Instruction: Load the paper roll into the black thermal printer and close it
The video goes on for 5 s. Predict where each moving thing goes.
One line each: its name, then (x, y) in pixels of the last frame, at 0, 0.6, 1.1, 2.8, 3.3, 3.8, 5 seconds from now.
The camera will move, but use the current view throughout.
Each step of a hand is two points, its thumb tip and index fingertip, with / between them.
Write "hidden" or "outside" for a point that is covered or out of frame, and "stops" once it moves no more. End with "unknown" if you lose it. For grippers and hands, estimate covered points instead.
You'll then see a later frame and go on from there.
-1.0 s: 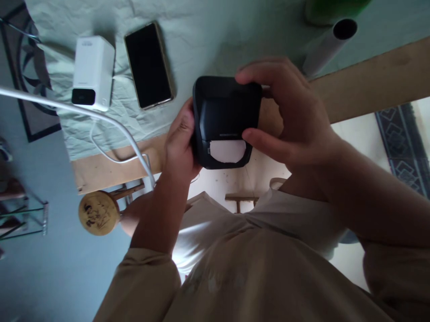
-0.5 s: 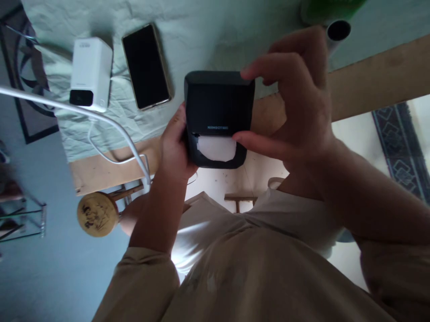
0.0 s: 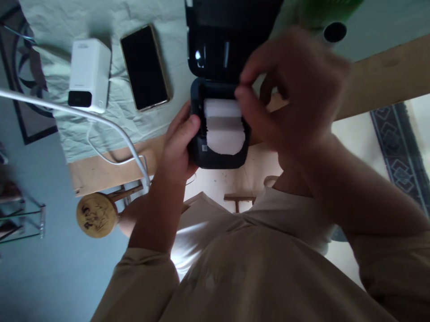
thick white paper roll with small core: (224, 119) (234, 127) hidden (271, 74) stops
thin white paper roll with wide dark core: (331, 38) (331, 38) (331, 38) (331, 38) (309, 43) hidden (238, 100)
left hand: (192, 111)/(209, 104) (204, 114)/(218, 104) (193, 108)/(210, 119) (194, 110)/(200, 114) (194, 110)/(202, 114) (193, 108)/(200, 116) (195, 110)/(208, 102)
right hand: (242, 85)/(240, 83) (239, 137)/(230, 98) unknown

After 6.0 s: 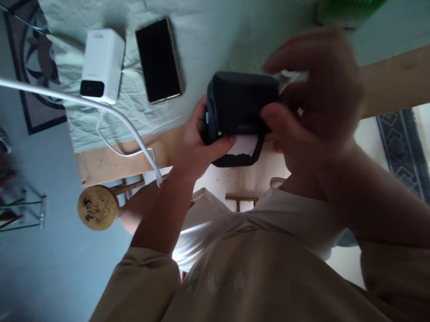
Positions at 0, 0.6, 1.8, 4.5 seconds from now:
left hand: (235, 138)/(222, 98) (236, 139)/(223, 102) (240, 149)/(229, 100) (210, 98)/(223, 92)
right hand: (253, 122)/(254, 78) (247, 129)/(243, 78) (254, 137)/(251, 86) (310, 69)/(340, 4)

